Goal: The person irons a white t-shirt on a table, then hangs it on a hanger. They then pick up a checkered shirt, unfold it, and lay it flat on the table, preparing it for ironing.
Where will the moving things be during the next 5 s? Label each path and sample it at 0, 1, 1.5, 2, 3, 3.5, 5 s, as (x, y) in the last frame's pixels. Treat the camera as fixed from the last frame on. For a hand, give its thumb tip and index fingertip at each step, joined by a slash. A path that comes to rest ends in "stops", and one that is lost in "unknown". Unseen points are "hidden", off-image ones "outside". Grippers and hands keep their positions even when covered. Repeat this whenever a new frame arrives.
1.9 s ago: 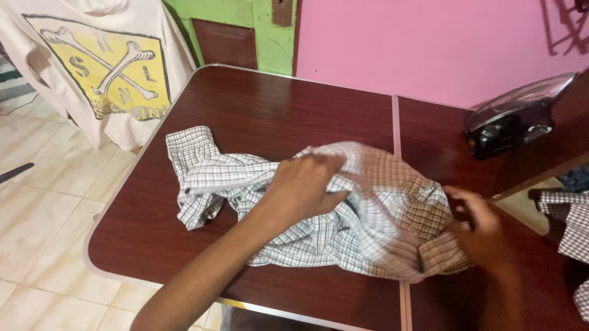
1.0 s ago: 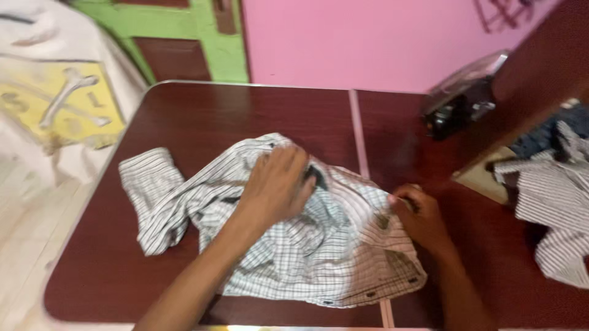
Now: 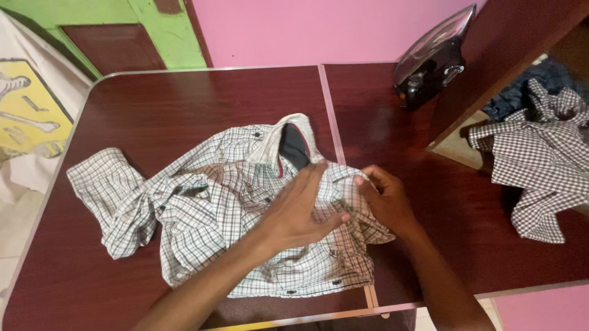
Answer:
white plaid long-sleeved shirt: (267, 216) (265, 209) (274, 196) (267, 194) (274, 190) (277, 185) (291, 180)
left hand: (337, 212)/(324, 163) (310, 179)/(308, 139) (270, 143)/(273, 130) (309, 163)/(294, 130) (294, 160)/(293, 130) (263, 131)/(262, 119) (278, 223)/(275, 197)
right hand: (358, 180)/(357, 187) (348, 215)/(363, 156) (398, 172)/(413, 147) (349, 203)/(373, 156) (348, 206)/(377, 143) (398, 176)/(427, 137) (396, 205)/(401, 147)

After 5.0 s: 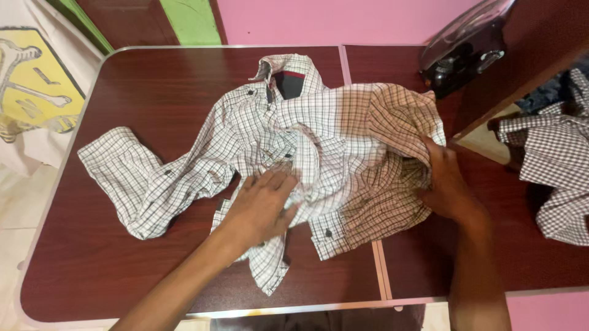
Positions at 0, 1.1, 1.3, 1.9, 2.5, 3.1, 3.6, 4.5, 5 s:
white plaid long-sleeved shirt: (308, 165) (300, 171) (299, 169) (305, 177) (304, 178) (301, 178) (299, 176) (302, 184) (289, 188)
left hand: (295, 209)/(293, 182) (278, 198)/(275, 188) (253, 174)/(256, 176) (255, 226)/(250, 194) (256, 212)/(219, 171) (277, 261)/(263, 250) (285, 298)/(296, 303) (287, 263)/(269, 231) (184, 278)/(174, 263)
right hand: (413, 195)/(423, 135) (359, 229)/(352, 191) (365, 217)/(350, 188) (381, 219)/(370, 195) (336, 221)/(334, 217) (370, 196)/(355, 174) (331, 170)/(337, 144) (304, 220)/(291, 205) (337, 171)/(337, 170)

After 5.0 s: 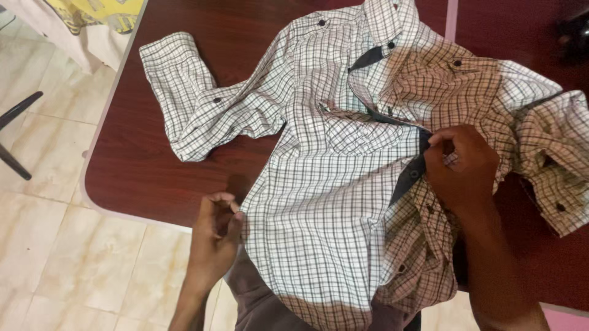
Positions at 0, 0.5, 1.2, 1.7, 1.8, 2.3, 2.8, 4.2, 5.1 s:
white plaid long-sleeved shirt: (373, 147) (375, 153) (398, 120) (378, 94) (384, 81) (379, 90) (407, 114) (388, 142) (407, 139)
left hand: (242, 215)/(233, 199) (266, 233)/(250, 200) (424, 56)/(434, 24) outside unknown
right hand: (435, 139)/(435, 138) (401, 156)/(404, 136) (433, 134)/(444, 107) (407, 182)/(409, 159) (393, 191)/(392, 167) (379, 181)/(389, 154) (419, 194)/(430, 152) (260, 115)/(260, 73) (413, 56)/(416, 40)

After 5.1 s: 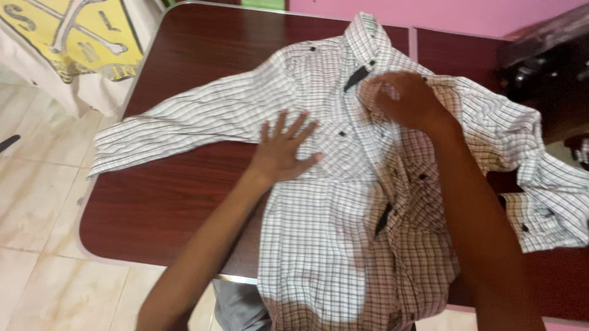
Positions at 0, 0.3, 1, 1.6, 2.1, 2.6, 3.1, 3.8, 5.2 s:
white plaid long-sleeved shirt: (373, 170) (335, 171) (338, 177) (332, 176) (329, 173) (330, 161) (325, 162) (338, 167) (336, 179)
left hand: (323, 156)/(315, 121) (268, 154)/(261, 117) (330, 187)/(331, 147) (319, 186)/(309, 162) (316, 195)/(314, 176) (366, 225)/(332, 206) (325, 193)/(317, 175) (347, 272)/(368, 254) (338, 262)/(317, 229)
right hand: (371, 97)/(373, 83) (396, 158)/(400, 127) (380, 152)/(387, 123) (328, 98)/(328, 89) (336, 65)/(344, 54) (351, 114)/(353, 95) (371, 138)/(379, 119) (380, 262)/(386, 209) (378, 210)/(384, 172)

